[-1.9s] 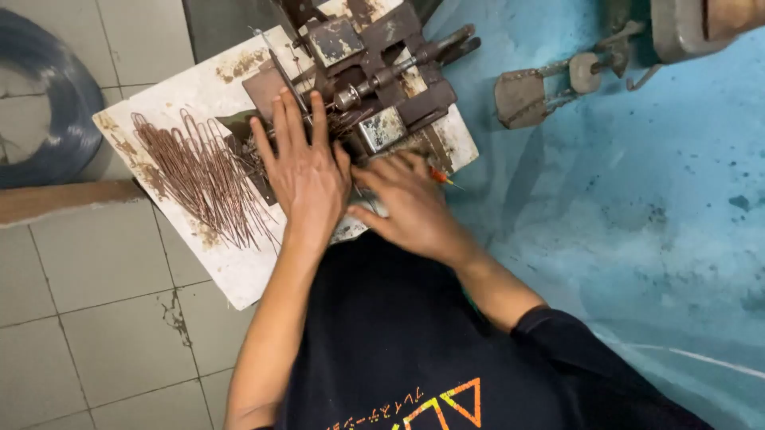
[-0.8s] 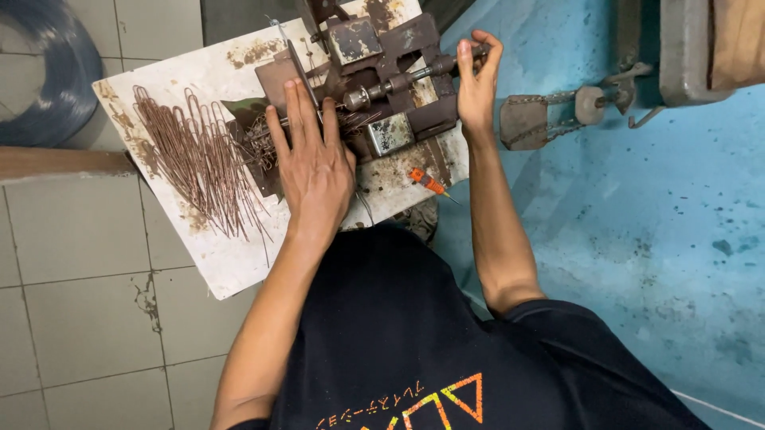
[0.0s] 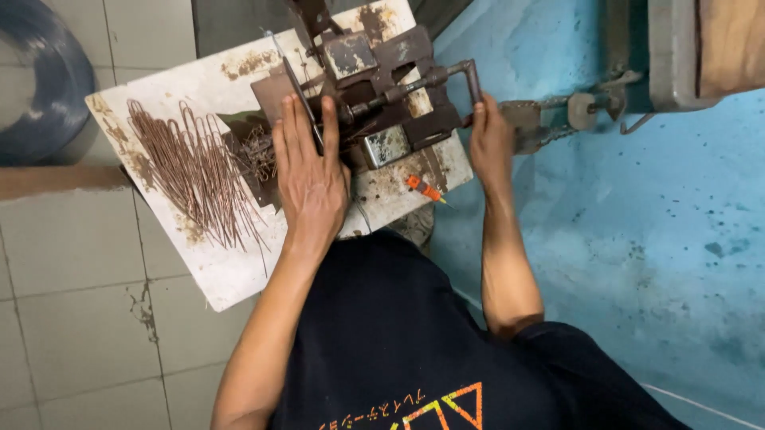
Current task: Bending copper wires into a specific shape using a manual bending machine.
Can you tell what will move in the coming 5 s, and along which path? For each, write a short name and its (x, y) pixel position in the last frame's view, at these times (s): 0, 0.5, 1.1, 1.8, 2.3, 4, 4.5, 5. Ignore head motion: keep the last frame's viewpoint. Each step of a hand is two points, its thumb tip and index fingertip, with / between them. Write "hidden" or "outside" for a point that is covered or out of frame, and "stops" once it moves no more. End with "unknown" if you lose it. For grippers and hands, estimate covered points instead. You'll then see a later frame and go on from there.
metal hand crank with spindle: (472, 81) (487, 67) (505, 65) (507, 30) (438, 33) (441, 23) (496, 96) (454, 74)
hinged metal clamp lever with black handle: (311, 17) (311, 17) (311, 17) (390, 112) (383, 118) (377, 134) stops
U-shaped copper wire: (280, 140) (280, 140) (280, 140) (295, 129) (290, 127) (282, 150) (291, 146) (284, 145)
left hand: (329, 156)/(326, 102) (331, 156)/(333, 99) outside (474, 157)/(460, 175) (452, 177)/(440, 190) (455, 187)/(436, 204) (456, 188)/(439, 207) (452, 192)/(442, 201)
right hand: (479, 105)/(472, 93) (511, 63)/(500, 71) (523, 82)/(557, 58) outside outside outside (555, 124)/(548, 119) (432, 69)/(430, 70)

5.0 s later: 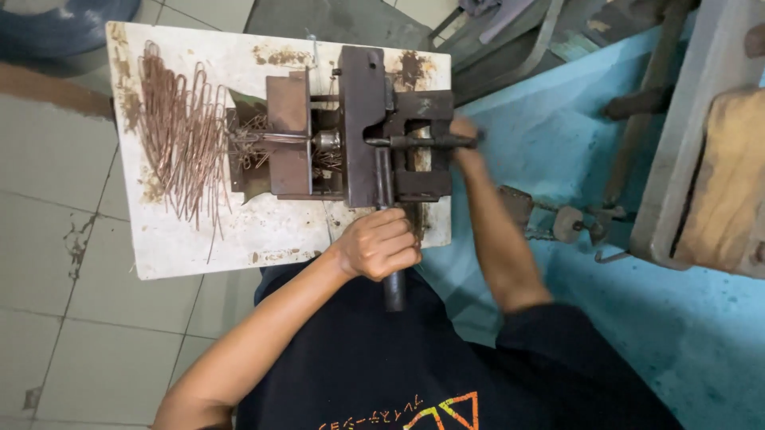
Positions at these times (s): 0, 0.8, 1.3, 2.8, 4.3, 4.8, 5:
metal hand crank with spindle: (469, 141) (465, 147) (517, 142) (457, 96) (477, 148) (467, 139) (480, 137)
hinged metal clamp lever with black handle: (378, 162) (381, 164) (386, 166) (389, 175) hidden (340, 43) (340, 43)
U-shaped copper wire: (287, 139) (286, 147) (297, 142) (265, 132) hidden hidden hidden
left hand: (420, 252)/(408, 256) (425, 243)/(410, 258) (432, 251)/(408, 261) (437, 260)/(413, 259) unknown
right hand: (451, 128)/(449, 128) (452, 107)/(452, 111) (571, 122)/(573, 124) (460, 46)/(462, 48) (477, 116)/(468, 139) (487, 115)/(464, 135) (500, 117)/(469, 134)

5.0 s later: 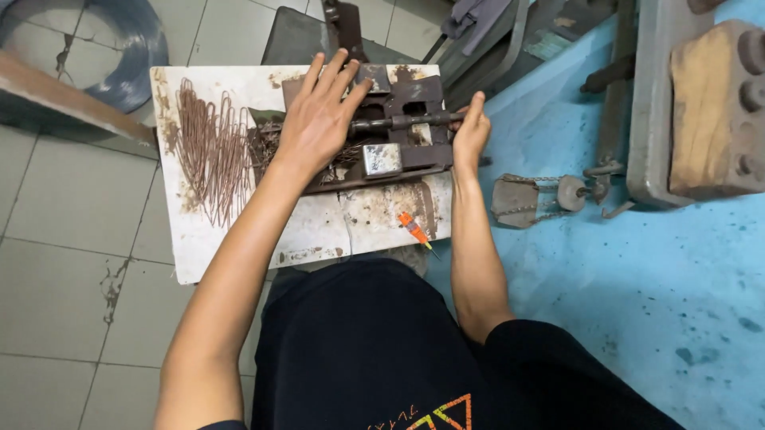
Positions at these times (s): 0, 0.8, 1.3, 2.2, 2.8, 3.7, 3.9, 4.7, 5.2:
left hand: (333, 101)/(369, 77) (285, 137)/(292, 117) (291, 144)/(305, 117) (293, 126)/(295, 105) (234, 135)/(243, 116) (231, 170)/(222, 158) (214, 158)/(199, 142) (197, 122)/(178, 117) (218, 116)/(211, 107)
right hand: (483, 96)/(459, 118) (353, 136)/(359, 130) (341, 145)/(348, 144) (341, 129)/(325, 121) (329, 124)/(333, 113) (311, 138)/(305, 116) stops

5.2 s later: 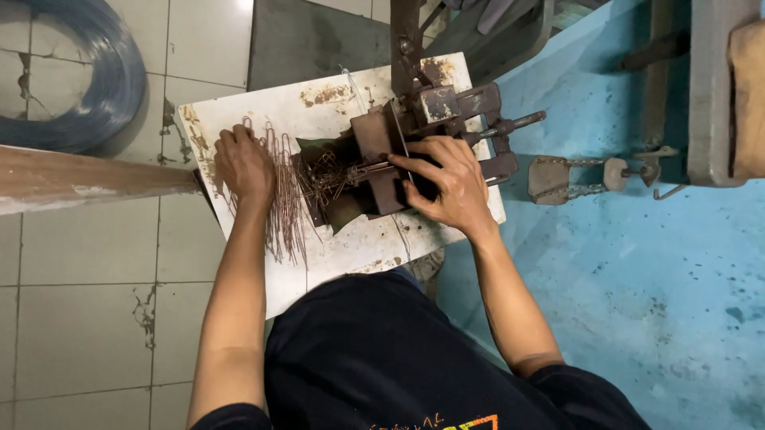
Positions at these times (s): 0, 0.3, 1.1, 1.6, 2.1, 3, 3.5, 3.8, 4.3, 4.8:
U-shaped copper wire: hidden hidden hidden (261, 174) (267, 164) (389, 158) (402, 159) (406, 158) (395, 162) (398, 160)
left hand: (253, 145)/(246, 138) (274, 149)/(262, 140) (289, 126)/(282, 120) (271, 165)/(270, 158) (265, 154)/(264, 152) (374, 166)/(365, 147) (376, 162)/(377, 165) (380, 164)/(380, 165) (358, 187)/(370, 170) (372, 189)/(382, 166)
right hand: (401, 182)/(393, 163) (401, 181)/(392, 162) (402, 178)/(394, 162) (401, 181)/(393, 163) (401, 180)/(392, 161) (421, 156)/(416, 151) (428, 153)/(423, 150) (429, 150)/(426, 149) (424, 153)/(419, 156) (416, 152)/(416, 162)

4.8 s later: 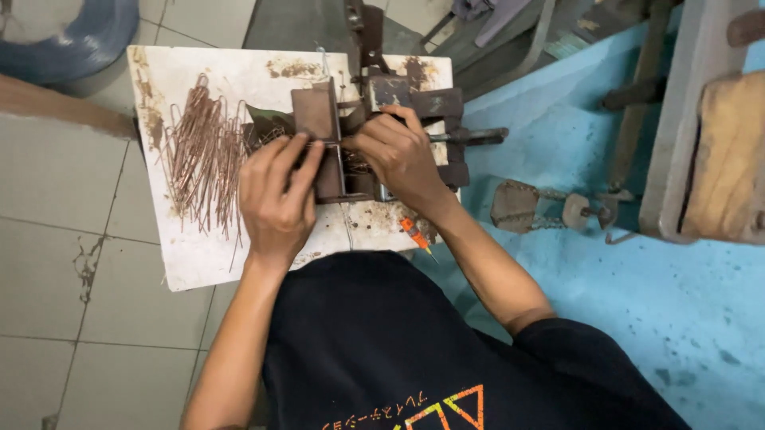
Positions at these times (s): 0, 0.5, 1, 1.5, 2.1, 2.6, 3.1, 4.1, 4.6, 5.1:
metal hand crank with spindle: (485, 136) (485, 136) (485, 136) (485, 136) (487, 137) (486, 138) (485, 138) (489, 138) (496, 149) (488, 141)
U-shaped copper wire: (333, 145) (359, 150) (351, 155) (347, 147) (343, 150) (342, 150) (344, 148) (342, 148) hidden hidden
left hand: (299, 169)/(317, 147) (310, 180)/(335, 141) (357, 182)/(336, 138) (348, 176)/(353, 131) (339, 182)/(352, 135) (343, 183)/(352, 133) (341, 185)/(354, 137) (342, 187)/(350, 139) (343, 186)/(351, 134) (347, 190)/(351, 141)
right hand: (352, 139)/(354, 150) (381, 168)/(394, 146) (334, 238)/(347, 206) (417, 200)/(413, 190) (488, 136)/(491, 126) (488, 137)/(490, 126) (488, 136)/(489, 127) (488, 132)/(487, 133) (485, 125)/(491, 148) (492, 134)/(488, 136)

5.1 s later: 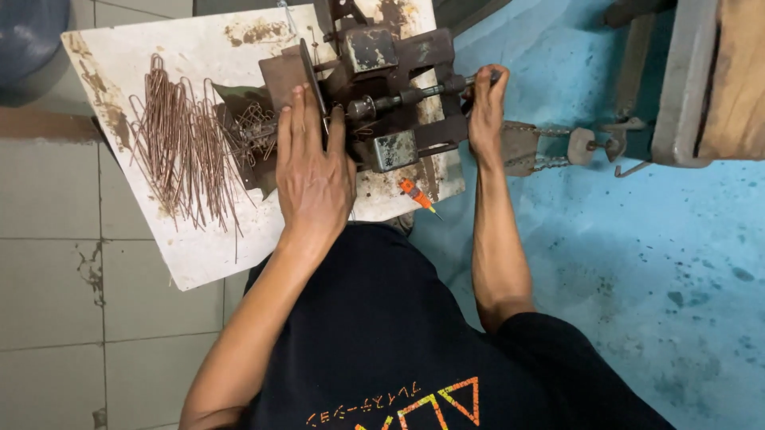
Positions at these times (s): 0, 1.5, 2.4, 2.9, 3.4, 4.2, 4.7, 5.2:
metal hand crank with spindle: (484, 81) (511, 70) (521, 36) (492, 19) (471, 9) (455, 126) (485, 14) (448, 107)
hinged metal clamp lever with black handle: (342, 10) (342, 10) (342, 10) outside outside (400, 141) (404, 131) (388, 127)
U-shaped copper wire: hidden hidden (389, 128) (389, 128) (389, 128) (295, 127) (438, 173) (284, 121)
left hand: (339, 160)/(335, 105) (307, 153)/(331, 87) (414, 84)/outside outside outside (472, 223)/(444, 232) (475, 218)/(445, 228) (454, 226)/(438, 224)
right hand: (488, 71)/(482, 74) (551, 66)/(537, 84) (550, 36)/outside outside outside (470, 170)/(473, 167) outside (452, 156)/(459, 150)

